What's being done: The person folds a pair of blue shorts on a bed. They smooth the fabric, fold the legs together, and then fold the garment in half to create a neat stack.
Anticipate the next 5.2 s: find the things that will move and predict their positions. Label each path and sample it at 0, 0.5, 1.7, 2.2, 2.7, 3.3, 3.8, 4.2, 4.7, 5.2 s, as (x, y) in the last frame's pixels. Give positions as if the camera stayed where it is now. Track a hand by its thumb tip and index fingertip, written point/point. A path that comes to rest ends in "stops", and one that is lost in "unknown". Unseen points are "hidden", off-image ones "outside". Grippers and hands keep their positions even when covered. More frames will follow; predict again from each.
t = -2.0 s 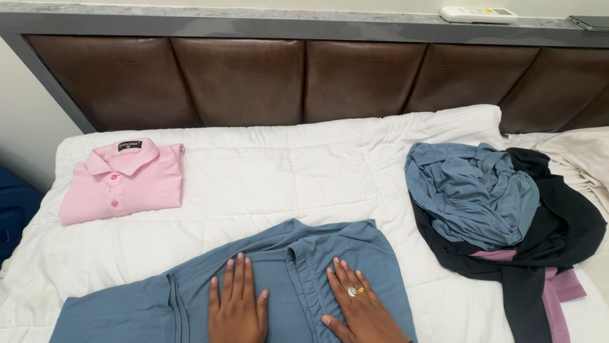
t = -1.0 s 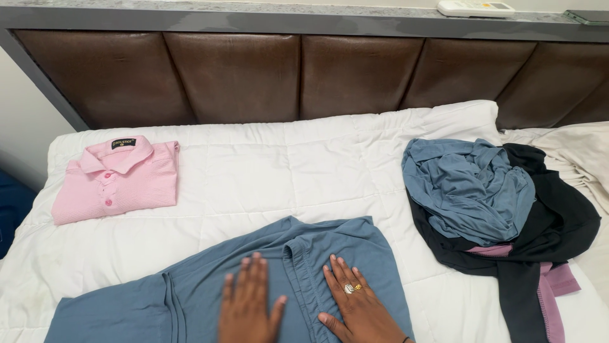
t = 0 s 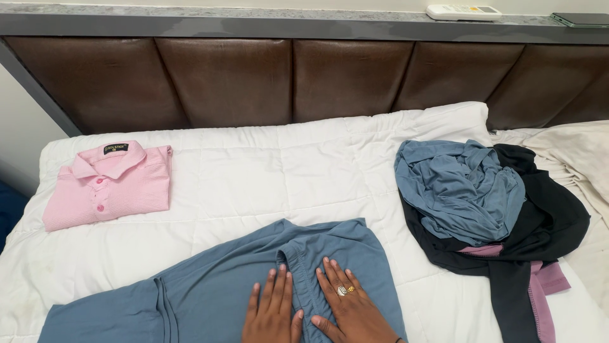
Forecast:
left hand: (297, 308)/(280, 272) (298, 303)/(277, 267) (290, 298)/(260, 261) (330, 329)/(307, 282) (318, 321)/(294, 275) (299, 310)/(267, 267) (291, 303)/(265, 266) (313, 310)/(285, 267) (316, 320)/(292, 276) (317, 321)/(293, 275)
right hand: (311, 315)/(322, 270) (311, 315)/(321, 270) (319, 303)/(321, 263) (345, 279)/(356, 244) (334, 292)/(348, 255) (335, 286)/(344, 248) (316, 310)/(322, 264) (326, 295)/(333, 253) (336, 284)/(351, 244) (339, 282)/(355, 243)

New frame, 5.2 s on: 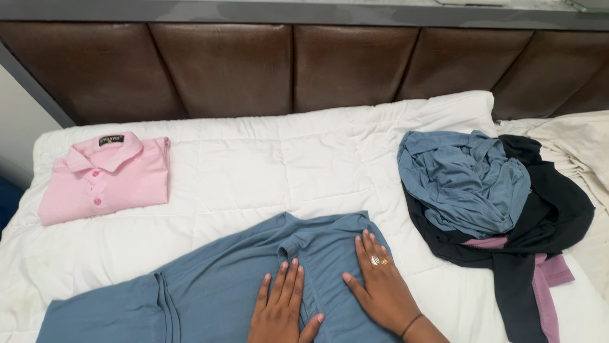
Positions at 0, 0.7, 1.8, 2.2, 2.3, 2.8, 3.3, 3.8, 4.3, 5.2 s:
blue shorts: (255, 287) (255, 287) (255, 287) (255, 287) (255, 287) (255, 287) (255, 287) (255, 287) (243, 305) (161, 333)
left hand: (320, 314)/(296, 268) (322, 313)/(296, 269) (324, 315)/(297, 271) (324, 314)/(298, 270) (324, 314)/(298, 271) (324, 314)/(297, 271) (324, 315)/(298, 270) (322, 315)/(297, 270) (317, 332)/(292, 284) (177, 300)/(195, 296)
right hand: (343, 275)/(359, 236) (332, 289)/(346, 246) (336, 289)/(350, 246) (346, 282)/(359, 243) (344, 279)/(360, 241) (342, 282)/(353, 242) (351, 271)/(358, 235) (339, 287)/(341, 247) (376, 287)/(395, 273) (218, 324)/(240, 288)

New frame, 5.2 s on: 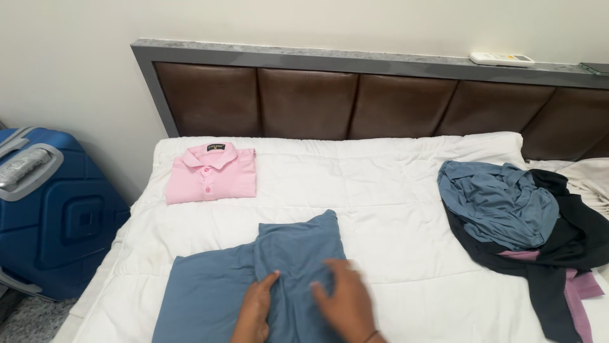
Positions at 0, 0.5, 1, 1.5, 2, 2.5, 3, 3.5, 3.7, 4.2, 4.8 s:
blue shorts: (266, 291) (274, 292) (336, 288) stops
left hand: (274, 270)/(279, 274) (290, 283)/(278, 276) (347, 304)/(327, 273) (339, 292)/(328, 275) (346, 286)/(323, 259) (363, 335)/(333, 262) (359, 342)/(333, 268) (351, 319)/(333, 267) (352, 322)/(333, 268) (342, 308)/(335, 265) (374, 316)/(372, 302)
right hand: (315, 286)/(330, 263) (343, 286)/(343, 281) (413, 278)/(412, 267) (379, 227)/(380, 231) (376, 235)/(376, 223) (384, 260)/(391, 234) (378, 288)/(389, 256) (372, 297)/(386, 266) (366, 298)/(380, 265) (386, 302)/(404, 274) (344, 246)/(344, 227)

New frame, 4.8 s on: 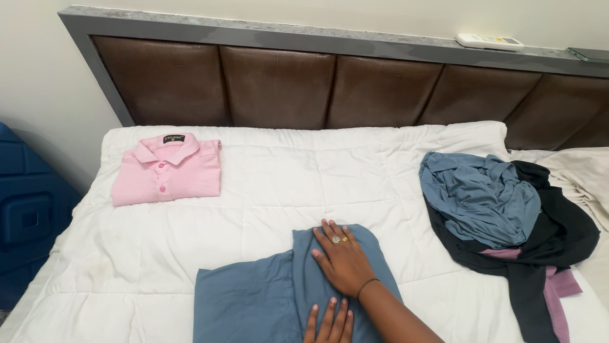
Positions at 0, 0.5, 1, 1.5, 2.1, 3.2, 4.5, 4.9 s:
blue shorts: (304, 293) (304, 293) (309, 300) (353, 302) (367, 288) (366, 281) (381, 291) (370, 298)
left hand: (349, 325)/(347, 310) (330, 328)/(317, 281) (233, 328)/(183, 321) (325, 303)/(292, 266) (371, 300)/(364, 269) (377, 257)/(367, 225) (337, 232)/(330, 235) (341, 259)/(328, 238)
right hand: (316, 253)/(317, 230) (360, 318)/(372, 283) (338, 339)/(347, 296) (383, 290)/(365, 299) (390, 271)/(384, 280) (365, 317)/(365, 290) (384, 229)/(384, 222) (360, 268)/(360, 240)

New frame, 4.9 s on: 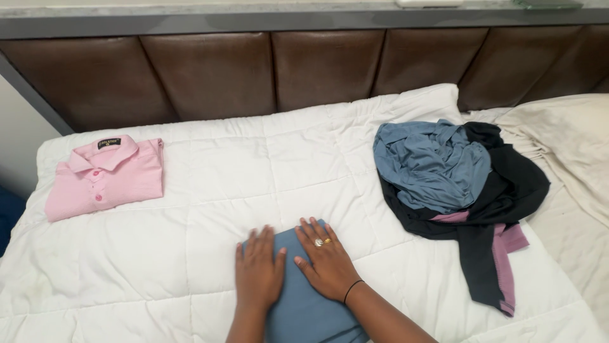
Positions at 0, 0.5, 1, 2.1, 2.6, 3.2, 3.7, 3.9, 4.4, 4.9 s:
left hand: (280, 249)/(267, 229) (293, 271)/(278, 244) (293, 300)/(270, 269) (291, 284)/(272, 253) (289, 284)/(265, 254) (280, 279)/(259, 249) (288, 285)/(273, 250) (288, 281)/(269, 248) (281, 278)/(258, 247) (285, 286)/(265, 255)
right hand: (296, 256)/(298, 227) (298, 274)/(296, 244) (307, 295)/(310, 257) (304, 271)/(313, 237) (311, 264)/(327, 230) (304, 264)/(315, 230) (299, 270)/(307, 234) (304, 264)/(312, 230) (307, 260)/(320, 226) (294, 282)/(302, 242)

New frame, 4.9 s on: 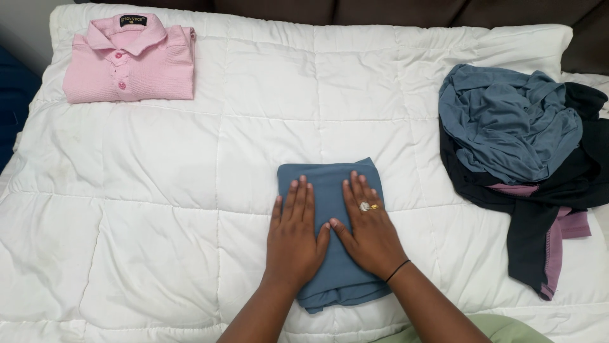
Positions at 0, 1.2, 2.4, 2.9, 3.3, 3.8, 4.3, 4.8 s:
blue shorts: (335, 234) (335, 234) (346, 226) (346, 209) (336, 222) stops
left hand: (325, 221)/(308, 184) (329, 222)/(307, 187) (309, 211)/(293, 199) (291, 195)/(295, 189) (310, 207)/(310, 189) (320, 202)/(285, 168) (363, 270)/(360, 244) (375, 279)/(372, 261)
right hand: (333, 218)/(348, 179) (331, 219)/(341, 182) (379, 208)/(371, 196) (392, 209)/(387, 198) (371, 196)/(363, 181) (362, 193)/(373, 163) (332, 166)/(331, 141) (297, 183)/(295, 153)

